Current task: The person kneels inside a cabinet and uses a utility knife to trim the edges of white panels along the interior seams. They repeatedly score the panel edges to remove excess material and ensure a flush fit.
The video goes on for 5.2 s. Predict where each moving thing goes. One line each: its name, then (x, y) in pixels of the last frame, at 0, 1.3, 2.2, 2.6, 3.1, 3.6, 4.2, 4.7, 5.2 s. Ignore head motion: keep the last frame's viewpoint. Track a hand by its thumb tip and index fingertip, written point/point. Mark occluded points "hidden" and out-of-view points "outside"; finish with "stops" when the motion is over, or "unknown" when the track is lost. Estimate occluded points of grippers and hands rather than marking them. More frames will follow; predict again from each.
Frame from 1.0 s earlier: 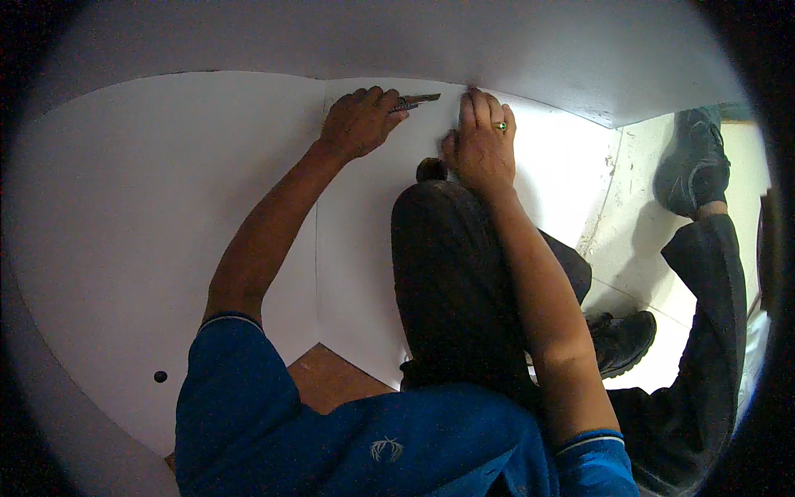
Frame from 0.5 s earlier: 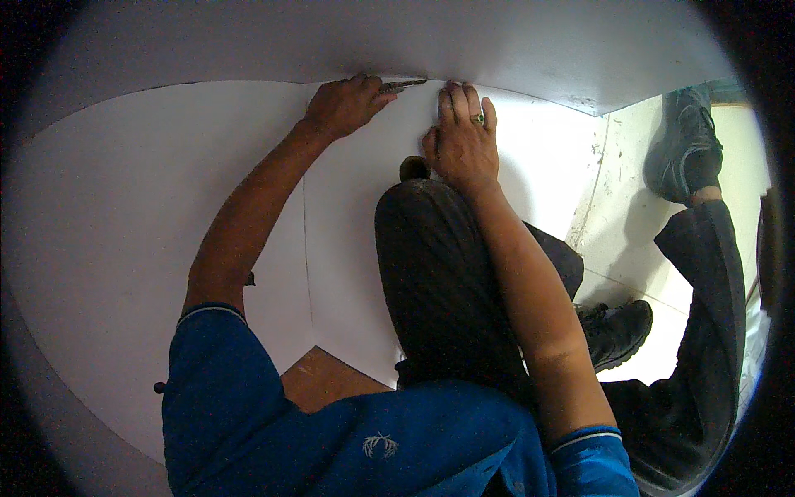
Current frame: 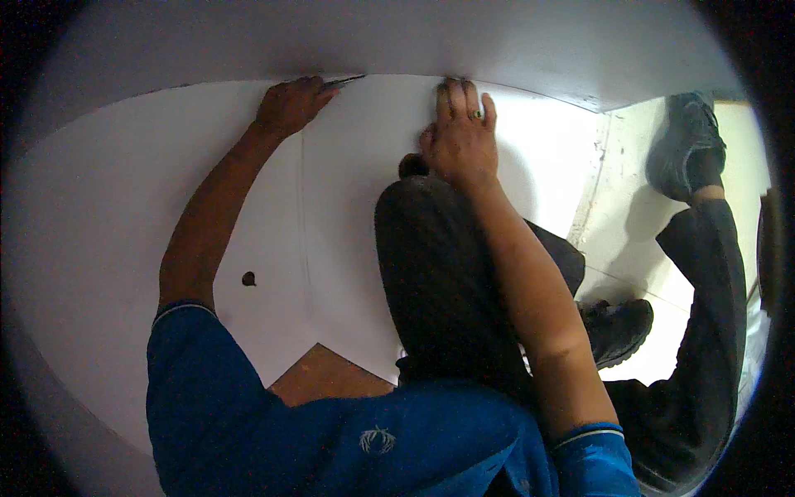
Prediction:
utility knife: (332, 84) (343, 152) (383, 78) (369, 94) (440, 91) (449, 96) (366, 114) (345, 105) (354, 101)
left hand: (338, 94)/(318, 87) (352, 157)/(346, 152) (389, 90)/(369, 80) (377, 105)/(368, 97) (423, 111)/(428, 78) (429, 110)/(438, 76) (371, 124)/(361, 103) (361, 111)/(343, 105) (365, 107)/(347, 103)
right hand: (432, 127)/(444, 86) (496, 145)/(511, 107) (485, 147)/(497, 106) (458, 121)/(460, 85) (472, 119)/(469, 84) (481, 127)/(488, 89) (464, 115)/(462, 82) (395, 130)/(381, 99) (539, 131)/(545, 102)

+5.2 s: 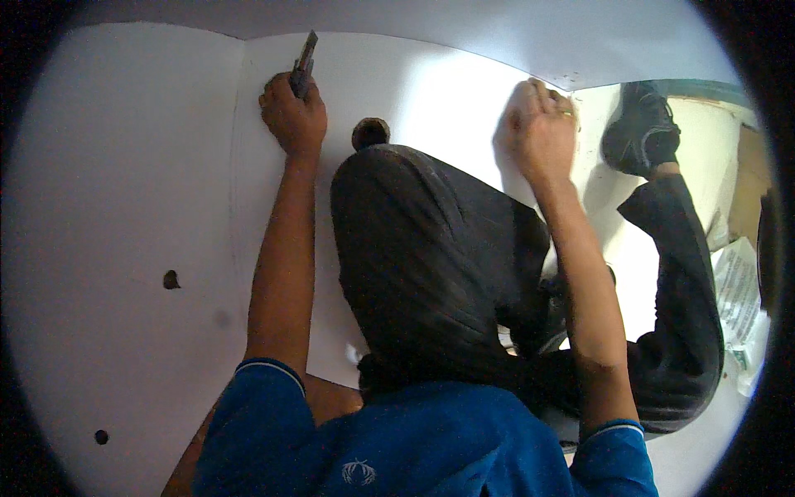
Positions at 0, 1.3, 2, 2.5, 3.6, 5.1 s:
utility knife: (301, 73) (316, 62) (315, 62) (446, 76) (295, 66) (379, 76)
left hand: (312, 80)/(293, 75) (317, 81)/(298, 74) (317, 76)/(298, 70) (459, 128)/(438, 106) (301, 291)/(267, 276) (320, 250)/(315, 259)
right hand: (509, 111)/(517, 84) (515, 122)/(521, 91) (563, 136)/(583, 110) (422, 121)/(424, 75) (304, 59)/(299, 42) (400, 89)/(404, 69)

